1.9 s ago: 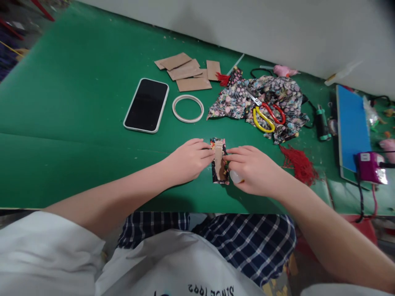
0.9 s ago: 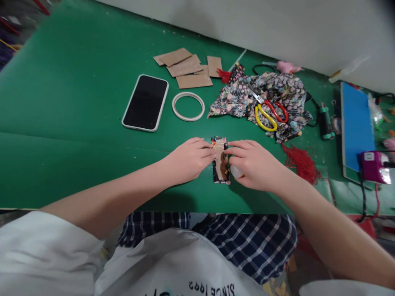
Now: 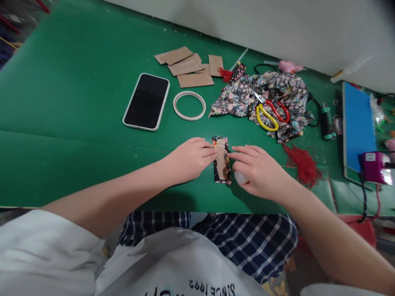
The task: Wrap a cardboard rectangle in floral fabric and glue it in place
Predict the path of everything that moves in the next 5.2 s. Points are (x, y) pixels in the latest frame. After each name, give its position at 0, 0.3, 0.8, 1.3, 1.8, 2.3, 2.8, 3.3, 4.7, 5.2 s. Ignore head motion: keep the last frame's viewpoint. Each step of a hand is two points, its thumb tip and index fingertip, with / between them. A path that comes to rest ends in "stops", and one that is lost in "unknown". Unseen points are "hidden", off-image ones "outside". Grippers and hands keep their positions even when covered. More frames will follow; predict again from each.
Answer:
white glue bottle with yellow label: (241, 177) (239, 179) (241, 187) (241, 199) (298, 168) (282, 171) (270, 176) (261, 174) stops
left hand: (210, 160)/(218, 156) (210, 159)/(219, 155) (211, 162)/(218, 160) (211, 162)/(218, 160) (211, 163)/(215, 162) (210, 177)/(218, 175) (206, 185)/(217, 184) (216, 164)/(219, 164) (211, 176)/(207, 181) (212, 175)/(208, 182)
right hand: (237, 176)/(233, 172) (236, 177)/(231, 173) (239, 183)/(234, 179) (239, 196)/(232, 189) (316, 150)/(306, 161) (308, 153)/(286, 165) (281, 165)/(262, 170) (267, 167)/(252, 169) stops

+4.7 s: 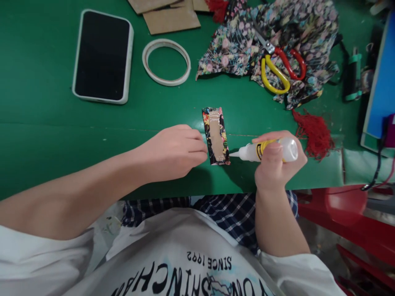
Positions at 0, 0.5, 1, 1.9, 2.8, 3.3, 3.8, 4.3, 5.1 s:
white glue bottle with yellow label: (265, 150) (263, 152) (256, 151) (268, 144) (261, 144) (259, 144) (269, 143) (290, 139) (350, 123)
left hand: (201, 156)/(199, 162) (202, 156)/(200, 164) (198, 154)/(199, 162) (200, 152)/(197, 158) (199, 151)/(198, 158) (199, 152)/(198, 158) (200, 152)/(199, 159) (198, 148)/(200, 155) (208, 154)/(257, 112)
right hand: (277, 140)/(254, 143) (277, 139)/(255, 142) (270, 138)/(247, 145) (304, 119)/(262, 138) (281, 123)/(256, 138) (278, 124)/(254, 137) (306, 118)/(264, 136) (349, 108)/(286, 132) unknown

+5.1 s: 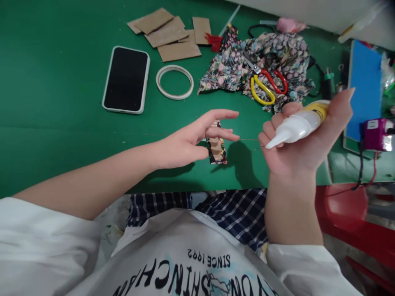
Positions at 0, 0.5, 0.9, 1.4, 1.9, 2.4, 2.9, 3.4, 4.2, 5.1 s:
white glue bottle with yellow label: (301, 124) (285, 123) (280, 107) (249, 97) (245, 100) (243, 101) (243, 101) (237, 101) (227, 106) (229, 105)
left hand: (209, 150)/(243, 118) (197, 158)/(223, 133) (199, 157)/(220, 134) (200, 155)/(214, 158) (202, 159)/(216, 162) (200, 158)/(217, 159) (197, 143)/(213, 142) (191, 131)/(203, 128) (192, 137)/(204, 136) (194, 143)/(209, 141)
right hand: (361, 83)/(297, 116) (328, 91)/(283, 117) (323, 71)/(281, 103) (266, 72)/(252, 97) (254, 81)/(247, 100) (249, 83)/(244, 101) (251, 83)/(242, 101) (246, 83)/(235, 99) (226, 94)/(226, 106) (232, 89)/(231, 105)

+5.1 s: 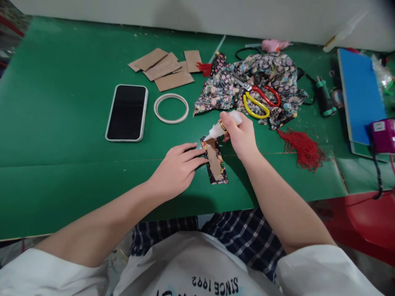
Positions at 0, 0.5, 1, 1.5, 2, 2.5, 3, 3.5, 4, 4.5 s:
white glue bottle with yellow label: (223, 126) (223, 125) (222, 128) (240, 121) (231, 126) (236, 123) (235, 125) (234, 125) (224, 127) (232, 125)
right hand: (223, 112)/(225, 125) (222, 113)/(224, 125) (219, 115)/(223, 125) (244, 106)/(240, 120) (230, 112)/(234, 125) (235, 109)/(238, 123) (234, 109)/(237, 123) (233, 109)/(235, 122) (223, 115)/(224, 123) (231, 110)/(233, 124)

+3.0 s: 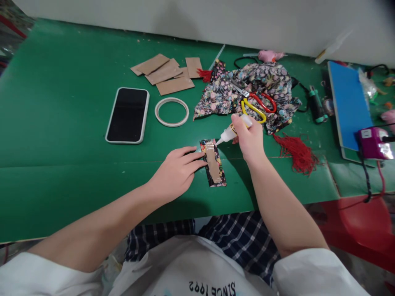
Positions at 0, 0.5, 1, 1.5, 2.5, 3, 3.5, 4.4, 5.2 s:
white glue bottle with yellow label: (234, 130) (233, 130) (224, 131) (231, 130) (226, 131) (225, 131) (229, 131) (234, 169) (235, 178)
right hand: (233, 115)/(235, 128) (232, 115)/(234, 127) (223, 120)/(223, 128) (230, 116)/(232, 128) (223, 119)/(226, 128) (223, 120)/(226, 129) (228, 117)/(230, 127) (232, 159)/(231, 164) (221, 176)/(227, 175)

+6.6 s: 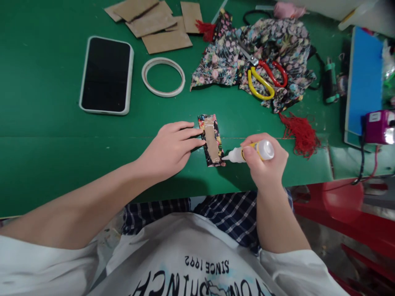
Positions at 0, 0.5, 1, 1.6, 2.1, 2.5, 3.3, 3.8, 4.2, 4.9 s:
white glue bottle with yellow label: (249, 153) (239, 153) (241, 152) (246, 152) (246, 153) (247, 151) (272, 137) (304, 121) (280, 122) (283, 121)
left hand: (190, 147)/(204, 145) (191, 147)/(204, 145) (191, 147)/(204, 145) (191, 147)/(204, 144) (191, 147)/(204, 144) (192, 147)/(204, 144) (194, 148)/(204, 144) (190, 138)/(197, 132) (201, 135)/(211, 131) (201, 142)/(209, 142)
right hand: (241, 146)/(244, 149) (230, 149)/(232, 149) (232, 148)/(234, 146) (236, 149)/(237, 149) (238, 145)/(241, 149) (237, 144)/(240, 148) (288, 132)/(267, 127) (280, 127)/(288, 113) (260, 129)/(277, 117) (268, 127)/(280, 116)

